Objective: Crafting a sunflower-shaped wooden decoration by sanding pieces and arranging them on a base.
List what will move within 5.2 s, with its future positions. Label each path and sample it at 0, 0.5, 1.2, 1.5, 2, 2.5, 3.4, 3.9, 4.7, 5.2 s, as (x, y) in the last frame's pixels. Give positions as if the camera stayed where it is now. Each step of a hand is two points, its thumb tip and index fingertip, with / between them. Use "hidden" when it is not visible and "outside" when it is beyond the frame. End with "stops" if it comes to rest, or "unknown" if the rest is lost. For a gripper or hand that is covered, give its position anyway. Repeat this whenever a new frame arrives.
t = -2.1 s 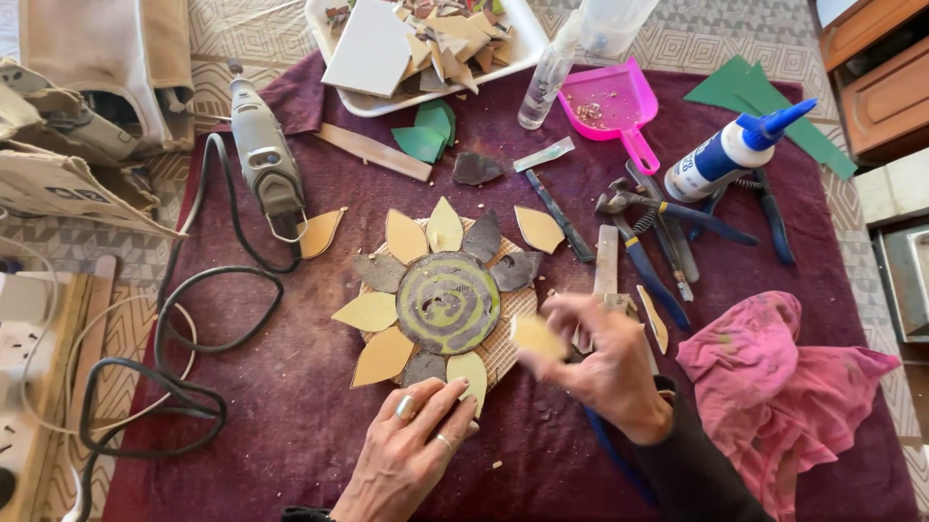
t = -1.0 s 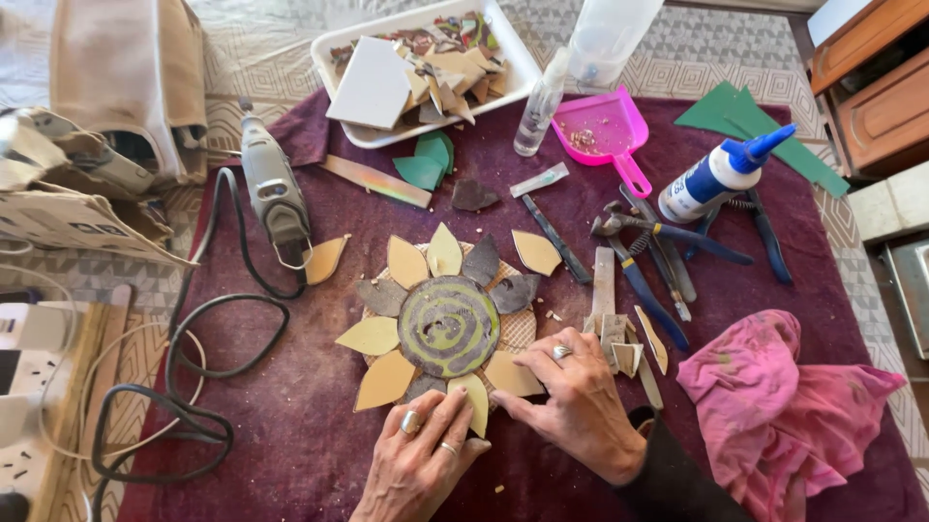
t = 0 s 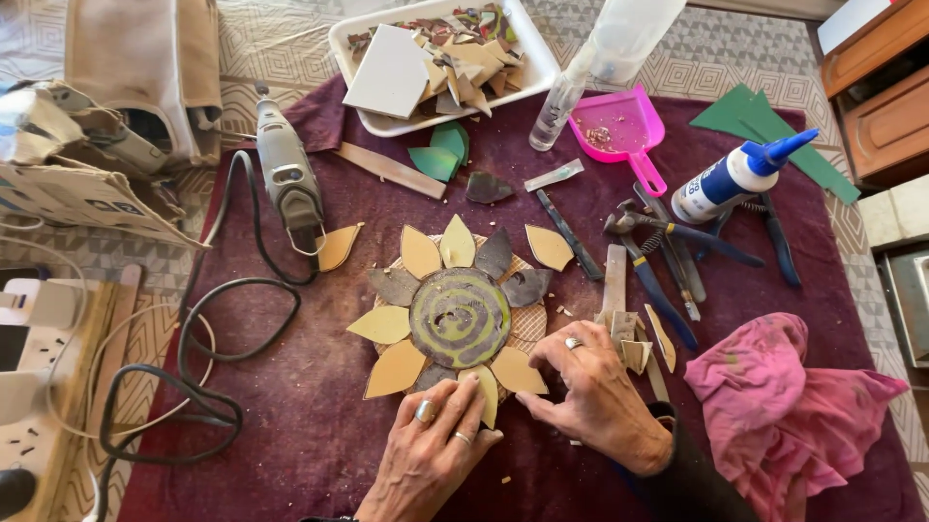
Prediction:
dark brown petal piece: (525, 287) (525, 287) (526, 288) (521, 288) (531, 317) (530, 323) stops
blue-handled tile nippers: (607, 439) (607, 439) (607, 439) (607, 439) (607, 439) (607, 439) (630, 394) (668, 409) stops
pile of beige tile offcuts: (627, 338) (627, 338) (627, 338) (627, 338) (627, 338) (627, 338) (632, 324) (647, 325) stops
left hand: (494, 435)/(479, 391) (502, 443)/(481, 396) (417, 400)/(418, 388) (397, 401)/(359, 383) (389, 398)/(344, 376) (480, 436)/(492, 407) (529, 407)/(532, 363) (494, 453)/(503, 415) (490, 439)/(485, 412) (496, 431)/(479, 407)
right hand: (521, 396)/(536, 361) (538, 377)/(550, 343) (530, 314)/(519, 250) (523, 310)/(517, 247) (523, 342)/(528, 269) (522, 349)/(537, 279) (610, 399)/(625, 344) (534, 408)/(555, 363) (514, 396)/(533, 360) (518, 394)/(534, 358)

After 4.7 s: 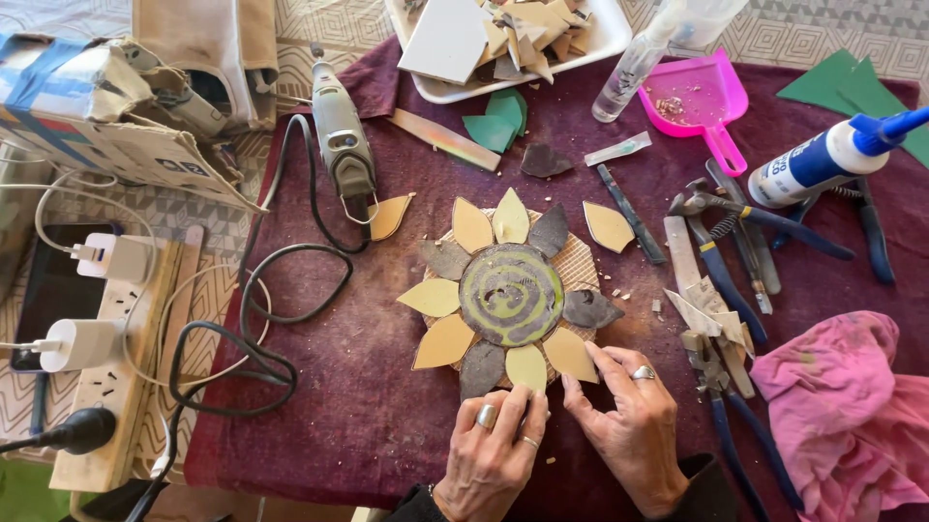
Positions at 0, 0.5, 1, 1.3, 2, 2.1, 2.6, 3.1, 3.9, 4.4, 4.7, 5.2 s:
left hand: (541, 419)/(539, 392) (548, 412)/(532, 386) (547, 408)/(531, 383) (545, 409)/(534, 384) (552, 413)/(538, 387) (553, 414)/(540, 388) (561, 422)/(552, 392) (552, 422)/(549, 413) (440, 375)/(419, 352) (438, 367)/(419, 351) (432, 368)/(414, 348) (405, 314)/(401, 285)
right hand: (568, 378)/(591, 343) (573, 376)/(593, 342) (570, 377)/(590, 343) (568, 376)/(588, 342) (612, 359)/(623, 325) (632, 339)/(644, 292) (605, 339)/(613, 277) (603, 343)/(620, 278) (597, 367)/(602, 341) (589, 370)/(592, 347) (592, 370)/(593, 346) (599, 366)/(599, 345)

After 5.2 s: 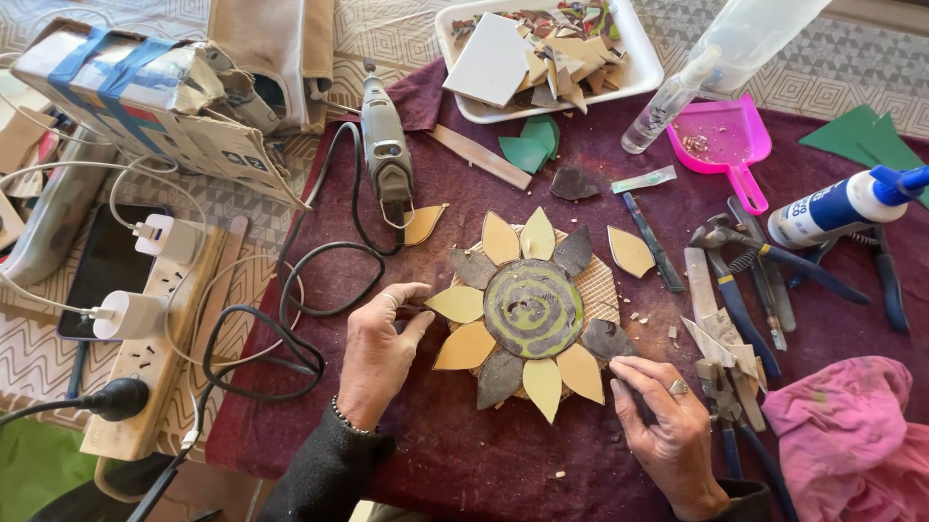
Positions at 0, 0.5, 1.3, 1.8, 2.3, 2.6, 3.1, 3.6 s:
left hand: (430, 317)/(429, 288) (438, 304)/(439, 290) (487, 221)/(493, 201) (488, 212)/(487, 183) (533, 217)/(549, 196) (524, 216)/(540, 178) (467, 351)/(433, 313) (458, 352)/(450, 340)
right hand: (613, 384)/(616, 363) (612, 382)/(617, 362) (617, 351)/(630, 326) (621, 350)/(633, 325) (626, 349)/(640, 324) (624, 350)/(636, 324) (624, 350)/(634, 327) (658, 370)/(666, 351)

